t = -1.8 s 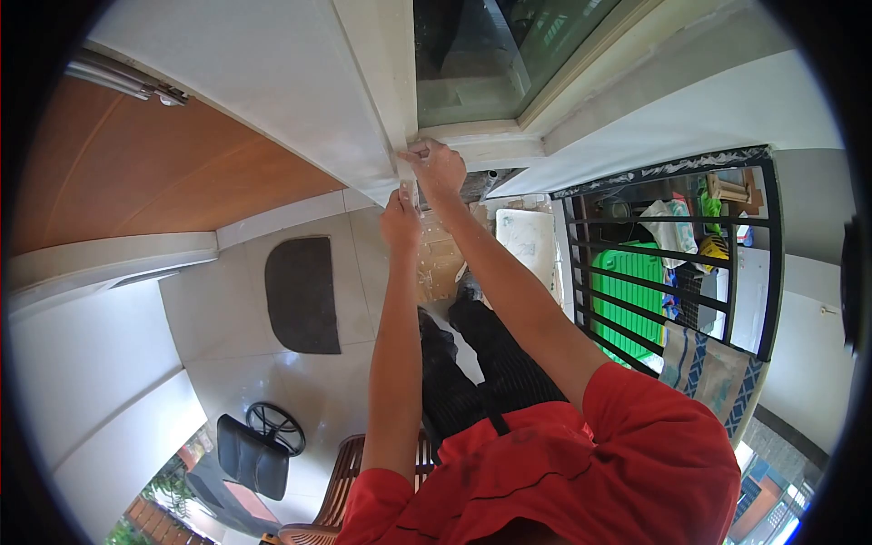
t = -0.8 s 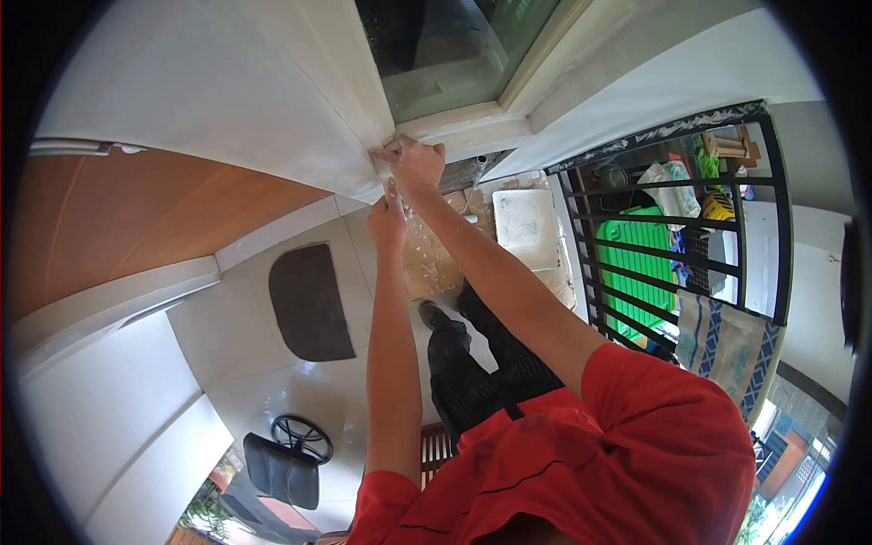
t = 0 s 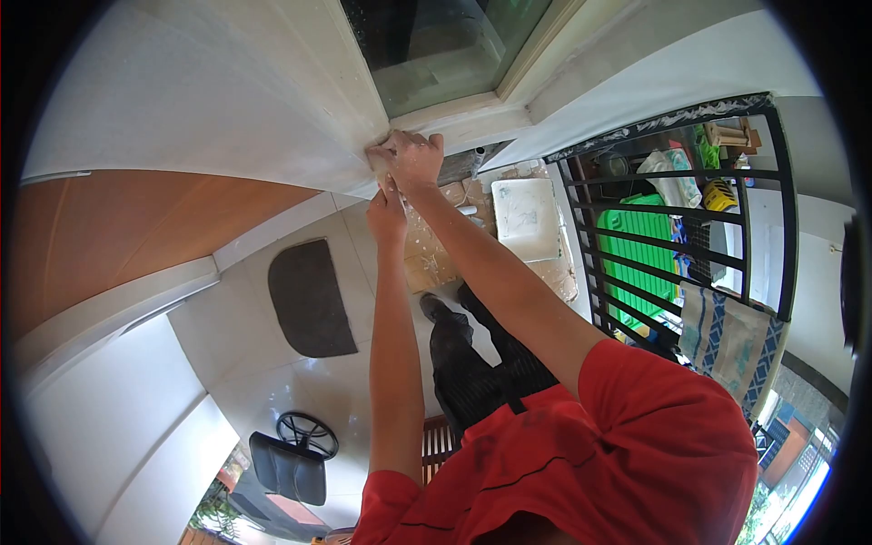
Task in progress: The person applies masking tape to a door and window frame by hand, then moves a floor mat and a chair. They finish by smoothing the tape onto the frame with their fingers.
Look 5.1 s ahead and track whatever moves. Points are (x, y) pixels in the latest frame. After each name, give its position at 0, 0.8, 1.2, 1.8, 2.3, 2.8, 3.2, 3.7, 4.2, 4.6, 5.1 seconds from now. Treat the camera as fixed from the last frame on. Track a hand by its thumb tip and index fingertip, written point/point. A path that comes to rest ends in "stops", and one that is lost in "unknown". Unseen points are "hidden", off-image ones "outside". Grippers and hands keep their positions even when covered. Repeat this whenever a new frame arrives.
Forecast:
roll of masking tape: (390, 193) (389, 200) (388, 200) (384, 202) (389, 204) (390, 208) (392, 219) (392, 221) (394, 228) (396, 231) (386, 230)
left hand: (389, 181)/(393, 192) (385, 187)/(393, 202) (384, 188)/(392, 201) (382, 190)/(387, 199) (384, 194)/(389, 205) (387, 203)/(395, 212) (390, 216)/(395, 221) (389, 217)/(397, 223) (391, 223)/(398, 232) (395, 225)/(399, 233) (382, 225)/(392, 232)
right hand: (377, 150)/(392, 150) (378, 151)/(386, 154) (378, 152)/(379, 152) (374, 151)/(362, 142) (346, 113)/(329, 103) (366, 60)/(381, 41) (333, 98)/(329, 88) (317, 49)/(306, 52) (303, 20)/(284, 22) outside unknown

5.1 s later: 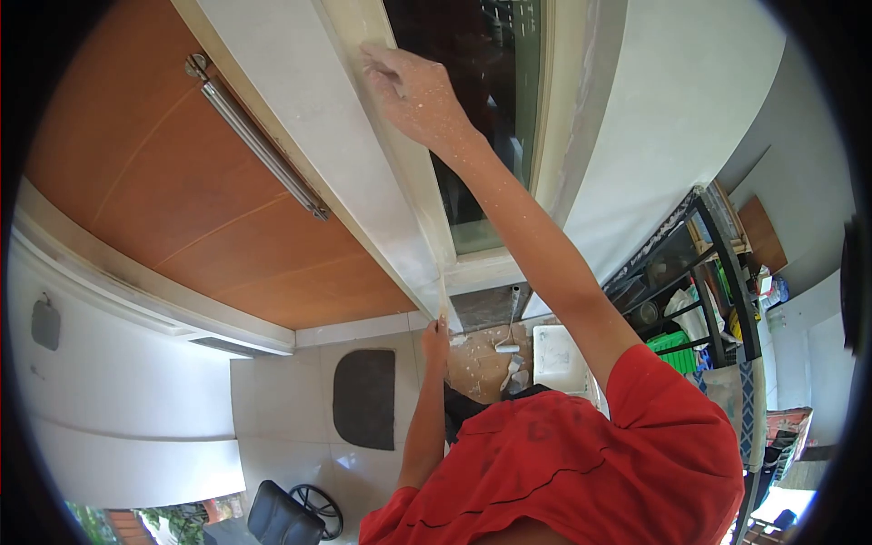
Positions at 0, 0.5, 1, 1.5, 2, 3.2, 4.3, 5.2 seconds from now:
left hand: (441, 318)/(446, 327) (446, 318)/(450, 328) (418, 278)/(423, 286) (402, 240)/(401, 242) (450, 321)/(454, 329) (449, 320)/(450, 327) (449, 306)/(447, 314) (442, 311)/(439, 321)
right hand: (380, 76)/(371, 65) outside unknown

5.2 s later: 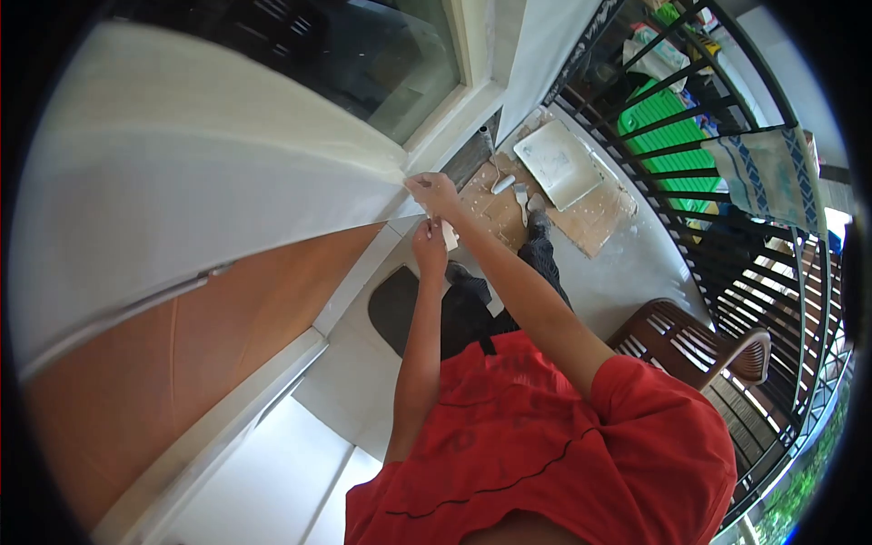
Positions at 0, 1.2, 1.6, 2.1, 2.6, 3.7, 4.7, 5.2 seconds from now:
roll of masking tape: (439, 230) (424, 219) (425, 218) (425, 216) (425, 214) (442, 198) (430, 206) (434, 211)
left hand: (436, 217)/(440, 228) (431, 207)/(433, 202) (431, 205)/(434, 204) (429, 203)/(432, 199) (422, 204)/(428, 205) (433, 192)/(431, 188) (426, 218)/(423, 207) (450, 191)/(447, 184)
right hand: (408, 184)/(412, 183) (407, 173)/(408, 171) (410, 174)/(400, 173) (406, 175)/(398, 176) (413, 173)/(404, 173) (428, 179)/(436, 187) (429, 180)/(430, 182) (426, 180)/(429, 181)

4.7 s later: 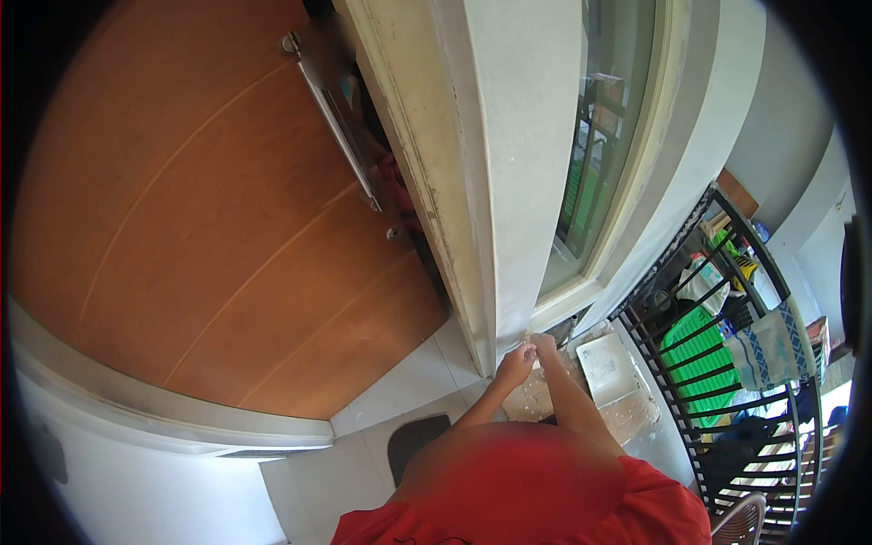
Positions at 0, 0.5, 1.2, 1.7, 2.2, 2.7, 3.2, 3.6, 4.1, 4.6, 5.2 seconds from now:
roll of masking tape: (530, 352) (530, 357) (531, 364) hidden hidden hidden hidden hidden hidden hidden (534, 425)
left hand: (534, 353)/(532, 346) (557, 340)/(556, 335) (528, 341)/(526, 338) (544, 326)/(543, 326) (546, 333)/(539, 336) (543, 321)/(548, 316) (535, 335)/(533, 334) (537, 337)/(535, 337) (539, 338)/(536, 338) (538, 334)/(535, 337) (539, 333)/(537, 330)
right hand: (532, 336)/(529, 339) (530, 335)/(529, 338) (533, 336)/(533, 338) (532, 337)/(537, 340) (531, 340)/(538, 341) (531, 342)/(536, 345) (532, 338)/(536, 345) (530, 341)/(534, 347) (529, 346)/(534, 352) (530, 348)/(535, 350) (540, 402)/(542, 406)

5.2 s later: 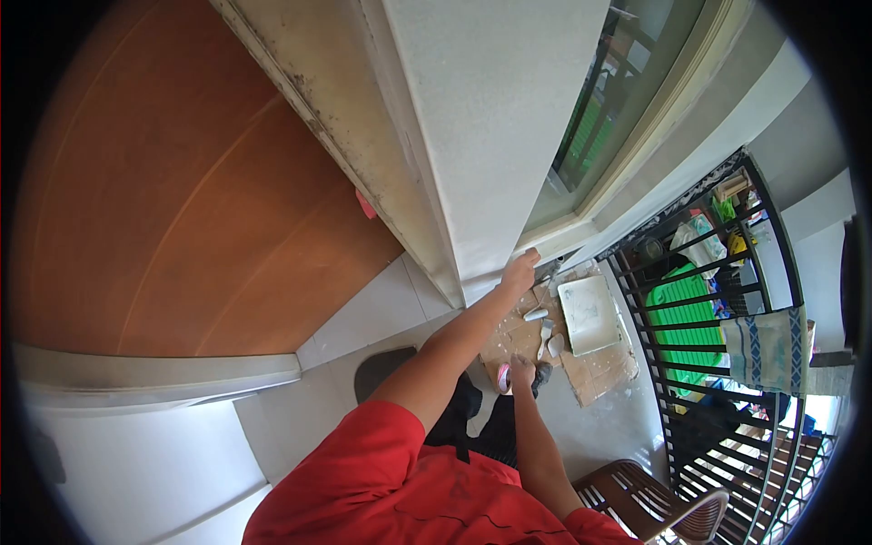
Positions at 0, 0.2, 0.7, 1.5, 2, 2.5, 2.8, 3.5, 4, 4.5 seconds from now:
roll of masking tape: (504, 377) (518, 392) (534, 391) (564, 394) (572, 381) (534, 392) (529, 362) (427, 388) (379, 427) (372, 411)
pink cloth with dark stripes: (365, 204) (365, 204) (365, 204) (365, 204) (365, 204) (365, 204) (365, 204) (365, 204) (351, 225) (381, 295)
left hand: (517, 275)/(516, 271) (527, 279)/(528, 273) (510, 384)/(511, 378) (517, 392)/(505, 378) (549, 385)/(541, 376) (451, 374)/(446, 372) (506, 359)/(503, 353) (439, 397)/(436, 395) (387, 428)/(388, 427) (379, 414)/(381, 415)
right hand: (513, 353)/(515, 356) (527, 370)/(526, 374) (542, 374)/(543, 374) (567, 378)/(562, 374) (577, 375)/(576, 366) (540, 376)/(540, 366) (538, 356)/(538, 343) (402, 317)/(410, 310) (341, 256)/(369, 230) (382, 311)/(394, 314)

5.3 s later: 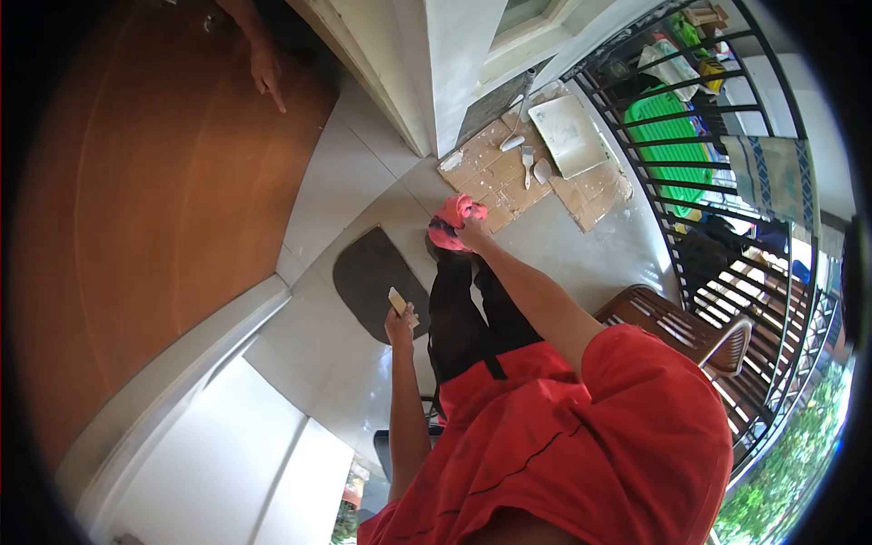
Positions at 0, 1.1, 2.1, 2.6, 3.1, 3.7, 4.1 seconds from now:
roll of masking tape: (398, 301) (448, 265) (470, 249) (494, 233) (495, 231) (503, 236) (524, 247)
pink cloth with dark stripes: (456, 222) (443, 192) stops
dark half-round floor mat: (376, 285) (376, 285) (376, 285) (376, 280) (369, 286) (342, 272) (338, 294)
left hand: (410, 302)/(409, 303) (463, 270)/(452, 268) (430, 276)/(427, 275) (404, 260)/(401, 264) (385, 274)/(383, 282) (338, 310)/(336, 315) (316, 324)/(313, 327)
right hand: (454, 230)/(462, 226) (454, 252)/(459, 265) (472, 246)/(475, 250) (496, 231)/(500, 235) (498, 230)/(501, 235) (505, 233)/(510, 234) (527, 244)/(530, 247)

